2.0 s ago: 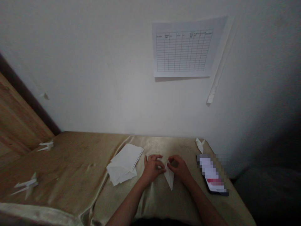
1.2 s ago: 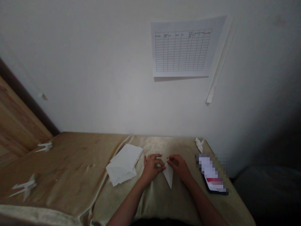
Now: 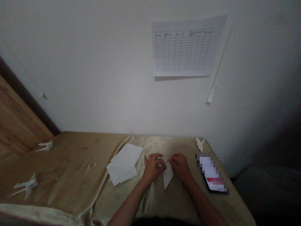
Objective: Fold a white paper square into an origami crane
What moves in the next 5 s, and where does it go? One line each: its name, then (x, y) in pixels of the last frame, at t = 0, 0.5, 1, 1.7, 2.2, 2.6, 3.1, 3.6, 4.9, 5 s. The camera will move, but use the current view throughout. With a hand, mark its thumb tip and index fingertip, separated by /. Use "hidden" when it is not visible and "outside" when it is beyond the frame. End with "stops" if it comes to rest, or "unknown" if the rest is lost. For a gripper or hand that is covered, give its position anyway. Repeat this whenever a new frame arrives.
folded white origami paper: (167, 173) (164, 165) stops
left hand: (165, 167)/(165, 168) (159, 162)/(159, 163) (163, 167)/(167, 164) (163, 168)/(165, 158) (163, 167)/(161, 153) (163, 167)/(162, 151) (163, 170)/(168, 164) (163, 168)/(167, 161) (165, 170)/(161, 153) (165, 170)/(161, 153)
right hand: (170, 159)/(168, 161) (167, 169)/(167, 165) stops

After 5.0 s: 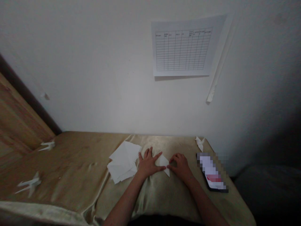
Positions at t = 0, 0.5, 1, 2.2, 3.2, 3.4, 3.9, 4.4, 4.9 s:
folded white origami paper: (164, 164) (165, 164) (165, 164) (172, 157) (164, 163) stops
left hand: (165, 169)/(161, 152) (160, 161)/(160, 154) (160, 163)/(161, 157) (161, 160)/(161, 152) (162, 166)/(164, 161) (163, 166)/(164, 163) (160, 167)/(163, 163) (160, 167)/(163, 162) (159, 169)/(164, 164)
right hand: (169, 167)/(170, 163) (169, 165)/(170, 163) (169, 164)/(169, 162) (173, 158)/(174, 159) (168, 166)/(165, 161) (168, 166)/(165, 161) (168, 166)/(164, 161) (168, 165)/(164, 162) (170, 166)/(166, 163)

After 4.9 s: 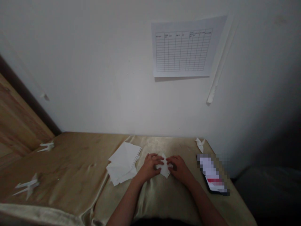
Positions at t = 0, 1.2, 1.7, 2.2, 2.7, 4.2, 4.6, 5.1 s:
left hand: (159, 171)/(164, 165) (163, 177)/(163, 170) (162, 173)/(162, 172) stops
right hand: (170, 168)/(166, 164) (170, 174)/(167, 171) (169, 174)/(167, 171) stops

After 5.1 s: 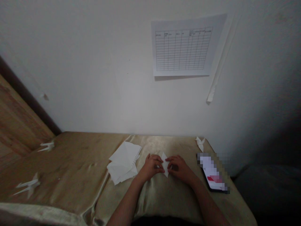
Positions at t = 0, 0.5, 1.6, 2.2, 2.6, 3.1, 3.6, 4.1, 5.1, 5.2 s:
left hand: (165, 173)/(163, 170) (165, 172)/(164, 170) (165, 171)/(164, 170) (165, 171)/(164, 170) (165, 173)/(164, 171) (165, 173)/(164, 171) (165, 172)/(164, 171) (164, 166)/(164, 167) (164, 170)/(164, 162) (164, 169)/(164, 162)
right hand: (169, 171)/(168, 170) (170, 171)/(168, 170) (170, 171)/(168, 170) (170, 171)/(168, 170) (170, 171)/(168, 171) (170, 171)/(168, 170) (170, 170)/(168, 170) (167, 171)/(167, 168) (172, 166)/(168, 162) (172, 166)/(168, 162)

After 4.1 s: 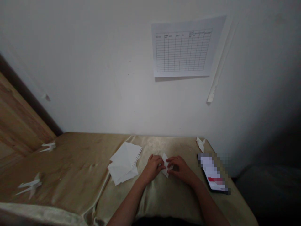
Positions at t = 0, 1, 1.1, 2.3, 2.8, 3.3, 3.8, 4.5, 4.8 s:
left hand: (165, 167)/(164, 167) (165, 171)/(165, 162) (164, 170)/(165, 162) (164, 163)/(164, 160) stops
right hand: (168, 172)/(168, 168) (172, 167)/(168, 162) (172, 167)/(168, 162) (170, 162)/(168, 159) (172, 163)/(168, 159) (169, 161)/(169, 160) (171, 163)/(169, 160) stops

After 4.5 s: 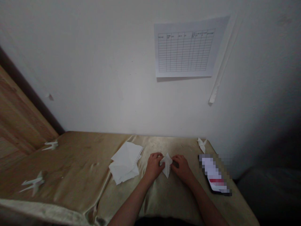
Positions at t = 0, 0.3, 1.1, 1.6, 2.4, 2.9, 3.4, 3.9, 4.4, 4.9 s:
folded white origami paper: (167, 164) (167, 165) (166, 164) (166, 165) (166, 165) (166, 165) (166, 164) (165, 168) (165, 170) (164, 171)
left hand: (163, 163)/(165, 160) (165, 166)/(165, 159) (169, 178)/(166, 158) (169, 178)/(166, 159) (168, 178)/(166, 162) (168, 178)/(166, 161) (169, 177)/(166, 160) (166, 162)/(165, 158) (166, 161)/(166, 160) (165, 158)/(165, 159)

